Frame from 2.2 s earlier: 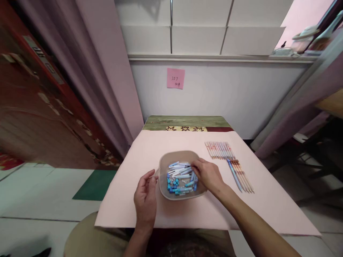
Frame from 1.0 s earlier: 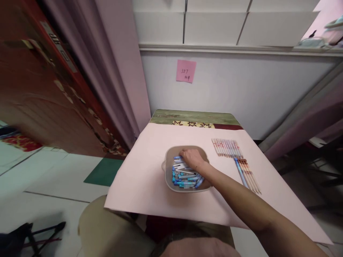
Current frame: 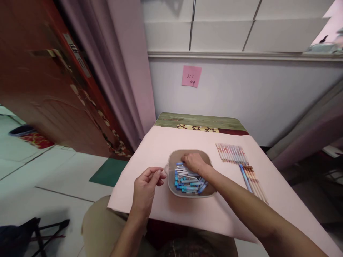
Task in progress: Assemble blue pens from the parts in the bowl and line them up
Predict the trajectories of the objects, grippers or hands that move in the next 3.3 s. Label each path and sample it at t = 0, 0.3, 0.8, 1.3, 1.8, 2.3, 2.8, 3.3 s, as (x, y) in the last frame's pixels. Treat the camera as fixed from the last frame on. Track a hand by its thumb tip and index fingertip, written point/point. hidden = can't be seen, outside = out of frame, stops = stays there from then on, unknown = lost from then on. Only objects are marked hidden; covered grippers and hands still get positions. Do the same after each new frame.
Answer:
blue pen upper barrel: hidden hidden (183, 161) (177, 154) (173, 154) (171, 162) (169, 167) (174, 168)
left hand: (162, 171)/(163, 171) (164, 169)/(164, 168) (184, 159)/(184, 161) (181, 156)/(179, 155) (177, 154)/(176, 155) (174, 162)/(172, 159) (173, 169)/(172, 163) (166, 161)/(178, 161)
right hand: (186, 162)/(185, 163) (187, 160)/(186, 160) (191, 162)/(190, 169) (204, 158)/(201, 158) (200, 162)/(198, 163) (206, 180)/(201, 180) (203, 167)/(201, 167) (202, 191)/(201, 183)

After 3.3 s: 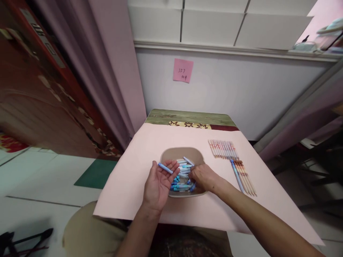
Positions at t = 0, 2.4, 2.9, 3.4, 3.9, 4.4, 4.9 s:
blue pen upper barrel: (166, 168) (159, 169) (160, 168) (160, 167) (158, 168) (159, 169) (153, 167)
left hand: (157, 161)/(170, 161) (160, 166)/(162, 162) (160, 166)/(163, 162) (161, 165)/(163, 161) (159, 166)/(162, 162) (163, 169)/(163, 163) (158, 165)/(158, 162)

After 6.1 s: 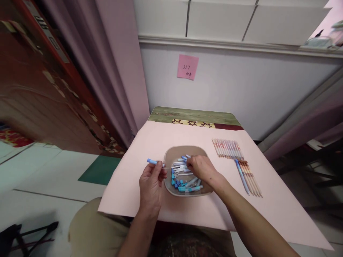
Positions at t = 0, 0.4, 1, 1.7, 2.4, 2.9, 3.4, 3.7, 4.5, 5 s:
blue pen upper barrel: (155, 163) (157, 164) (164, 166) (168, 158) (163, 141) (167, 145) (173, 154) (166, 152) (165, 152) (170, 154)
white pen refill: hidden hidden (195, 146) (204, 149) (195, 146) (197, 149) (199, 152) (201, 146) (196, 154) (189, 151)
left hand: (163, 163)/(161, 164) (165, 163)/(163, 164) (169, 167)/(168, 163) (172, 159)/(169, 155) (168, 141)/(166, 141) (172, 144)/(171, 144) (184, 153)/(182, 153) (173, 146)/(173, 151) (171, 147)/(169, 151) (176, 153)/(173, 153)
right hand: (191, 166)/(189, 168) (182, 168)/(182, 170) (192, 148)/(190, 146) (205, 147)/(202, 150) (194, 149)/(194, 150) (193, 153)/(193, 153) (187, 153)/(188, 157) (195, 147)/(194, 145) (197, 155)/(197, 157) (189, 153)/(190, 153)

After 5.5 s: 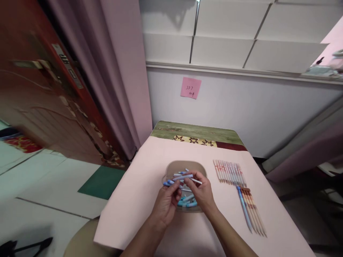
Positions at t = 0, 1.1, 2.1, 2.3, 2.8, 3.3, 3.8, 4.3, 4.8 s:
blue pen upper barrel: (171, 184) (175, 188) (167, 181) (176, 183) (179, 175) (171, 175) (172, 176) (174, 177) (178, 177)
white pen refill: (195, 181) (197, 180) (190, 174) (201, 169) (194, 170) (168, 169) (169, 172) (172, 172) (175, 173)
pale blue pen lower barrel: hidden hidden (193, 184) (202, 177) (196, 184) (175, 187) (174, 190) (176, 190) (179, 191)
left hand: (181, 182)/(179, 179) (181, 181)/(180, 183) (176, 178)/(176, 176) (186, 181)/(186, 180) (183, 176)/(185, 173) (174, 176)/(175, 173) (175, 178)/(175, 177) (177, 177)/(178, 177) (181, 177)/(181, 177)
right hand: (185, 179)/(186, 177) (191, 188)/(195, 168) (194, 185)/(191, 180) (202, 179)/(199, 175) (197, 181)/(196, 179) (196, 178)/(196, 180) (195, 184)/(193, 184) (192, 182)/(190, 179) (191, 183)/(191, 183)

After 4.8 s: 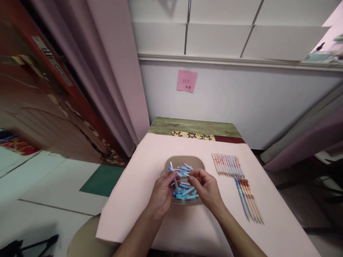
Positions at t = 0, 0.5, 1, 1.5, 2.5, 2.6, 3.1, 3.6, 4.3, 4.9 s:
blue pen upper barrel: (175, 172) (176, 173) (179, 176) (181, 177) (168, 171) (168, 172) (168, 171) (171, 174) (175, 174) (183, 183)
white pen refill: (172, 168) (172, 168) (176, 170) (180, 172) (182, 178) (182, 177) (182, 178) (188, 176) hidden hidden
pale blue pen lower barrel: (176, 186) (176, 187) (179, 189) (182, 192) (196, 186) (197, 186) (197, 186) (198, 183) hidden hidden
left hand: (178, 172)/(179, 172) (179, 173)/(179, 174) (180, 175)/(182, 174) (182, 176)/(185, 177) (169, 171)/(170, 171) (170, 172)/(171, 172) (169, 172)/(170, 171) (169, 173)/(171, 172) (179, 176)/(172, 165) (183, 187)/(178, 174)
right hand: (189, 177)/(189, 177) (189, 181)/(188, 182) (186, 184)/(187, 184) (184, 181)/(191, 174) (195, 188)/(192, 184) (193, 187)/(191, 183) (194, 187)/(192, 184) (196, 184)/(194, 182) (186, 175)/(180, 181) (184, 181)/(181, 180)

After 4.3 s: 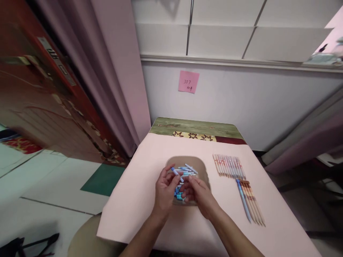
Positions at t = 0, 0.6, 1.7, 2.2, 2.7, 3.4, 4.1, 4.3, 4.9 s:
blue pen upper barrel: (177, 174) (184, 183) (182, 181) (182, 184) (179, 187) (179, 188) (179, 180) (177, 178) (179, 182)
left hand: (180, 176)/(174, 165) (184, 187)/(180, 174) (179, 180)/(181, 178) (182, 185)/(182, 179) (184, 181)/(184, 183) (185, 181)/(184, 185) (176, 181)/(177, 173) (174, 182)/(176, 173) (177, 182)/(179, 177)
right hand: (188, 175)/(182, 181) (185, 181)/(182, 180) (193, 187)/(190, 184) (196, 185)/(195, 184) (191, 186)/(192, 180) (192, 188)/(193, 180) (201, 185)/(199, 184) (196, 189)/(192, 187) (189, 191)/(186, 191)

